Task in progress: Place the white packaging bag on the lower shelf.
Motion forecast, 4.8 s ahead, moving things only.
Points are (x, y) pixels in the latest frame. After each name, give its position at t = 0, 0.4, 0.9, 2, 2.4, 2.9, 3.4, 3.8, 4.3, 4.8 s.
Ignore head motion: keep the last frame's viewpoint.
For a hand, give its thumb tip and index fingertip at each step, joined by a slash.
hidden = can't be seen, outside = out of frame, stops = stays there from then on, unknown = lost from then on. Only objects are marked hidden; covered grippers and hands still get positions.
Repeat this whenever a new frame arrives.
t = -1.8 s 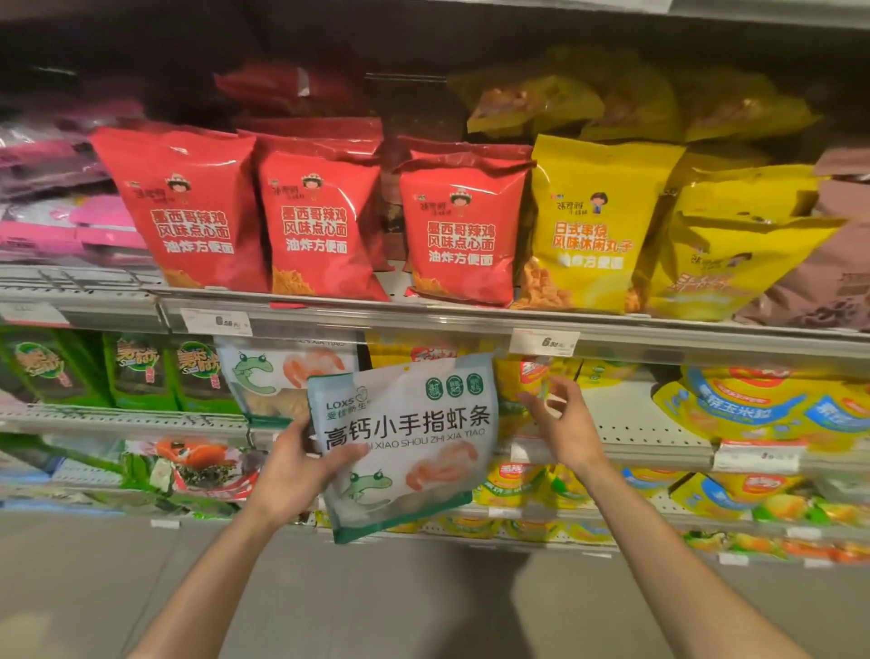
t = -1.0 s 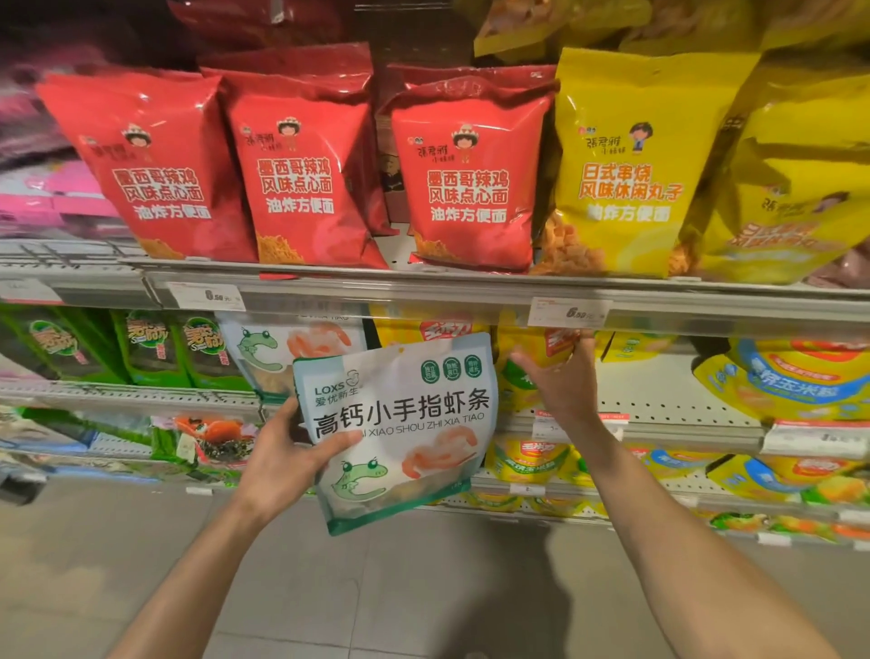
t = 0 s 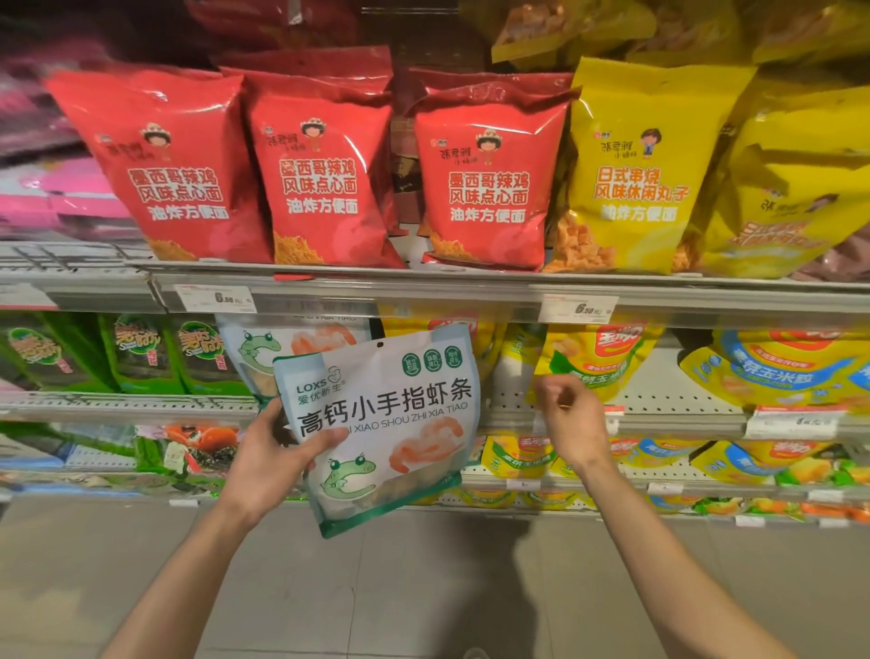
white shrimp stick bag: (383, 425) (335, 432) (312, 436) (374, 441) (446, 410) (483, 428) (551, 442) (560, 439) (567, 436) (559, 437)
yellow and green baked corn pouch: (446, 323) (444, 356) (450, 357) (574, 487) (599, 495) (710, 454) (748, 399) (729, 366) (711, 363) (714, 364)
left hand: (343, 438)/(322, 409) (292, 444)/(273, 421) (266, 451)/(245, 428) (329, 435)/(317, 408) (407, 382)/(390, 367) (444, 412)/(422, 392) (515, 433)/(493, 409) (526, 430)/(502, 408) (536, 426)/(510, 405) (524, 430)/(500, 408)
right hand: (540, 387)/(543, 382) (462, 342)/(471, 330) (451, 366)/(463, 383) (594, 476)/(596, 454) (617, 488)/(618, 466) (725, 455)/(726, 435) (763, 384)/(761, 387) (748, 351)/(745, 360) (723, 374)/(728, 357) (732, 387)/(746, 374)

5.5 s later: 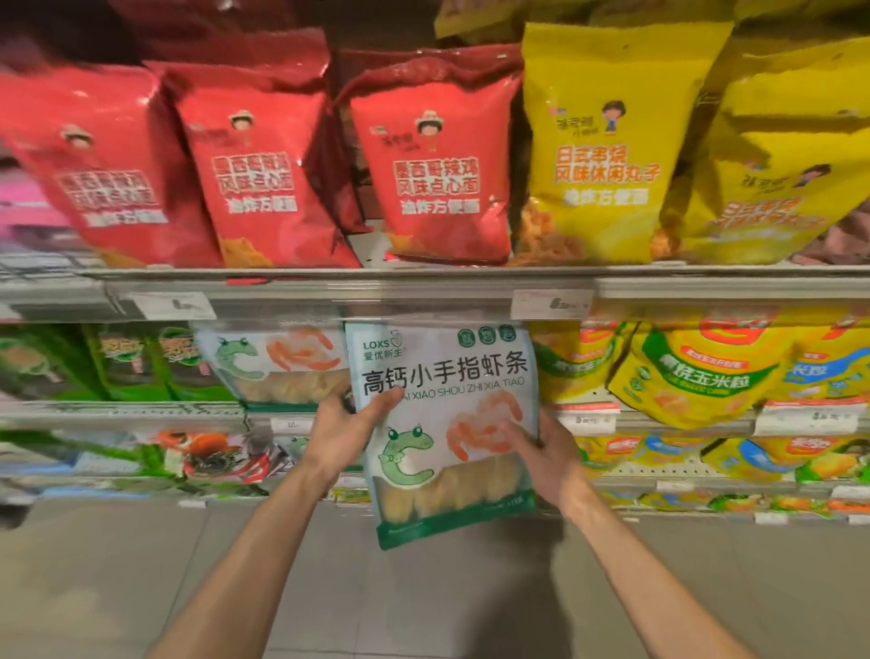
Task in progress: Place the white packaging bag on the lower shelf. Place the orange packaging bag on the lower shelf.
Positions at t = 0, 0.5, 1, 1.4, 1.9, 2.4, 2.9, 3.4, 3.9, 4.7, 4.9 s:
white shrimp stick bag: (446, 425) (446, 374) (451, 374) (440, 349) (440, 350) (437, 350) (435, 364) (435, 364) (435, 364) hidden hidden
left hand: (400, 394)/(387, 385) (393, 417)/(358, 382) (379, 398)/(375, 391) (365, 377)/(364, 370) (381, 389)/(385, 373) (370, 402)/(362, 379) (351, 354)/(357, 334) (540, 364)/(546, 344) outside outside outside
right hand: (500, 423)/(504, 406) (505, 370)/(502, 368) (481, 392)/(495, 381) (479, 367)/(499, 358) (477, 377)/(488, 362) (492, 405)/(509, 391) (532, 390)/(529, 380) (744, 446)/(731, 427) outside outside outside

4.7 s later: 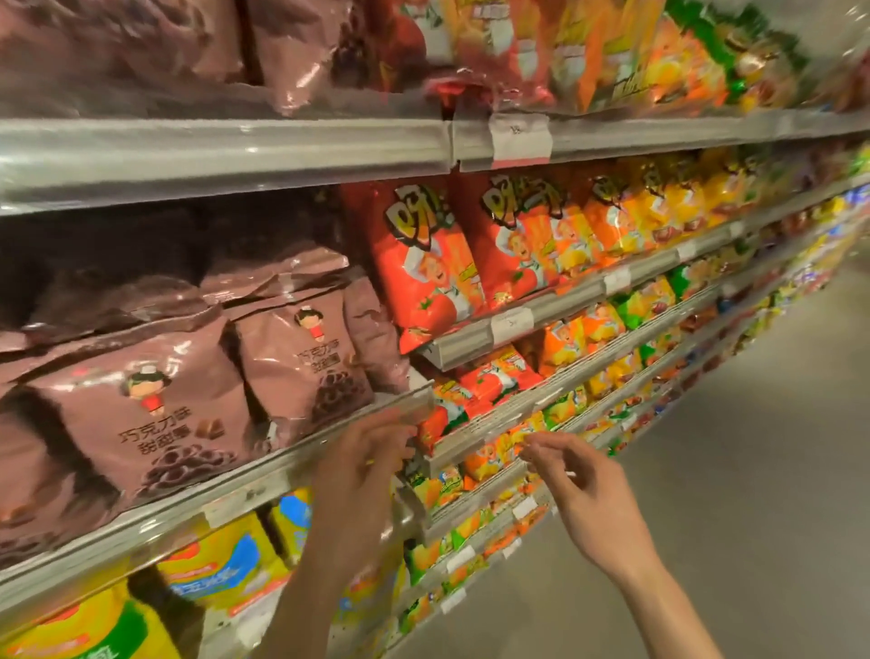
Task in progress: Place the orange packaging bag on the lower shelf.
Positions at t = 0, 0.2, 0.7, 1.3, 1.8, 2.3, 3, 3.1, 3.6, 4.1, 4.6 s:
orange potato snack bag: hidden hidden (497, 451) (497, 451) (497, 451) (497, 451) (496, 448) (499, 447) (514, 458) (561, 460) (635, 426)
left hand: (398, 431)/(411, 419) (457, 389)/(455, 383) (521, 386)/(518, 380) (533, 375)/(530, 368) (531, 431)/(528, 422) (504, 475)/(501, 476) (491, 452)/(481, 457) (494, 444)/(487, 458) (518, 473)/(498, 472) (571, 464)/(542, 464) (642, 432)/(618, 432)
right hand: (533, 447)/(524, 442) (557, 420)/(549, 415) (624, 371)/(618, 367) (623, 347)/(616, 346) (592, 382)/(589, 384) (549, 438)/(544, 441) (512, 447)/(504, 444) (512, 442)/(507, 442) (525, 447)/(513, 440) (587, 472)/(577, 465) (655, 435)/(647, 429)

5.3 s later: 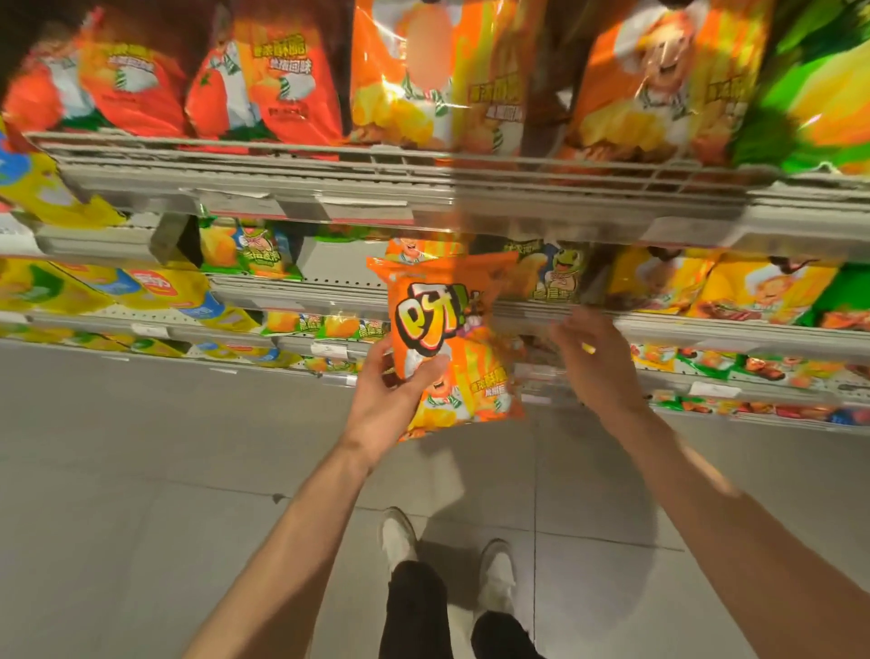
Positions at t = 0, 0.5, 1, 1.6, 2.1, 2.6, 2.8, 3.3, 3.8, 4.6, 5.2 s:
orange potato snack bag: (449, 342) (429, 335) (412, 335) (423, 320) (503, 288) (552, 267) (548, 265) (536, 271) stops
green and white corn chip bag: (544, 270) (534, 265) (535, 264) (560, 306) (645, 351) (658, 362) (653, 362) (626, 361) (448, 350) (318, 253) (328, 260)
left hand: (448, 361)/(422, 339) (433, 352)/(406, 329) (412, 356)/(393, 332) (420, 340)/(399, 314) (497, 277)/(491, 268) (528, 239)/(532, 251) (538, 247)/(538, 245) (530, 317)/(514, 296) (420, 361)/(406, 332) (277, 278)/(277, 241) (279, 288)/(279, 259)
right hand: (553, 324)/(562, 317) (539, 263)/(564, 261) (548, 246)/(568, 237) (575, 330)/(576, 318) (656, 388)/(658, 374) (669, 401)/(663, 385) (663, 399)/(661, 385) (631, 401)/(630, 383) (471, 386)/(472, 375) (336, 242)/(351, 254) (351, 286)/(367, 271)

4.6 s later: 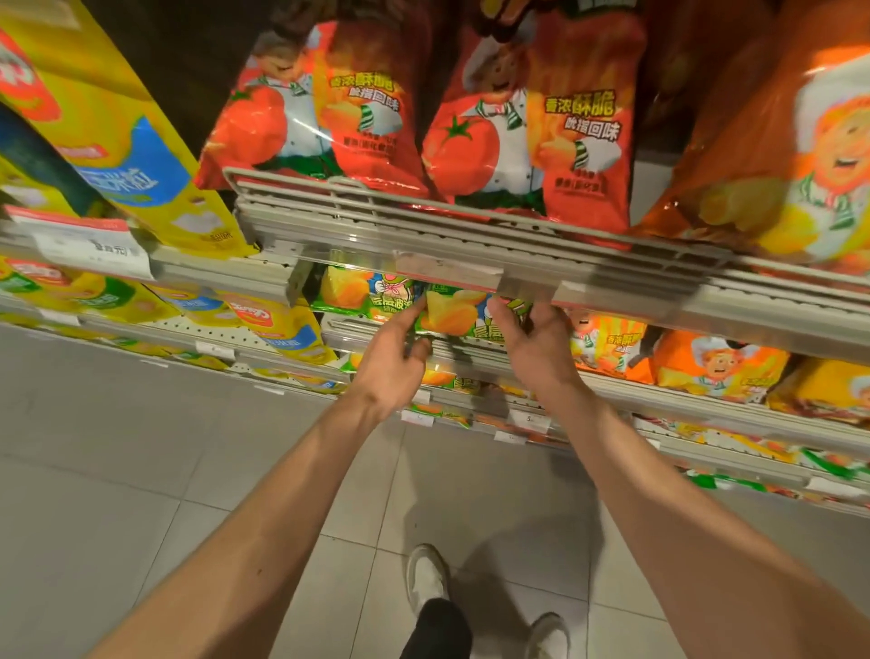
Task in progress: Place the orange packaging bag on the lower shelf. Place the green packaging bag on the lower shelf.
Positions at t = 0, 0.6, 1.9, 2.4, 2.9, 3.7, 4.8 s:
left hand: (424, 339)/(423, 294) (426, 352)/(423, 315) outside unknown
right hand: (496, 305)/(506, 318) (513, 360)/(523, 340) outside outside outside outside unknown

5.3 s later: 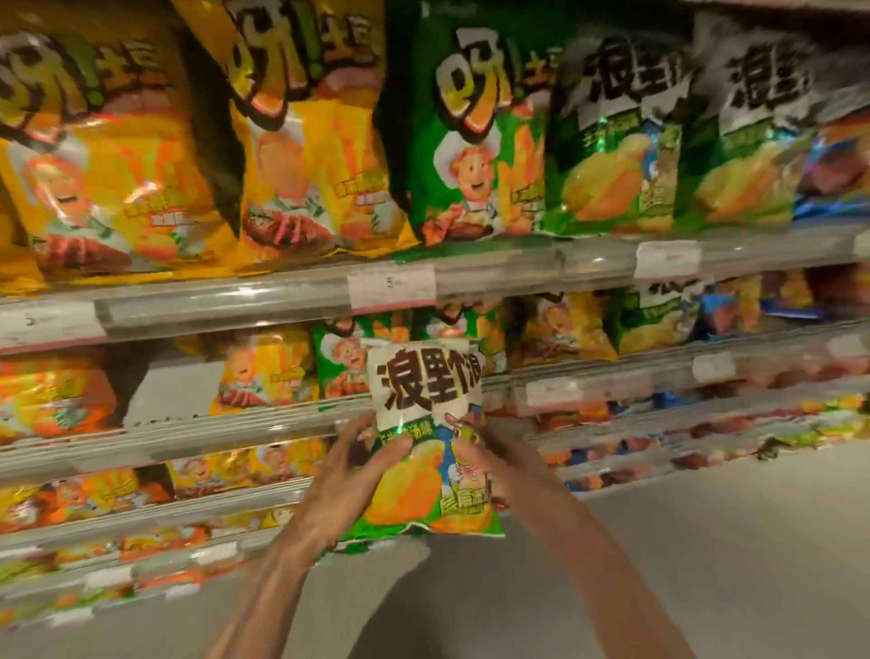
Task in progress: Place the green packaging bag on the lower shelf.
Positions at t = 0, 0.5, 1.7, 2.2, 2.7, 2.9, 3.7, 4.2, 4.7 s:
green and white corn chip bag: (428, 438) (528, 415) (586, 374) (594, 370) (589, 373) (586, 373) (613, 338) (604, 317) (587, 321)
yellow potato snack bag: (564, 329) (564, 329) (566, 323) (561, 317) (574, 327) (579, 336) (681, 377) (693, 376) (675, 377)
left hand: (416, 431)/(387, 408) (506, 419)/(494, 398) (580, 382)/(540, 365) (613, 370)/(531, 356) (577, 377)/(542, 362) (576, 380)/(541, 364) (631, 326)/(551, 322) (592, 302)/(544, 289) (586, 311)/(538, 302)
right hand: (450, 439)/(446, 427) (551, 423)/(534, 412) (584, 341)/(586, 342) (575, 337)/(586, 329) (611, 324)/(608, 316) (620, 346)/(619, 334) (748, 408)/(739, 382) (768, 406)/(760, 385) (746, 408)/(739, 387)

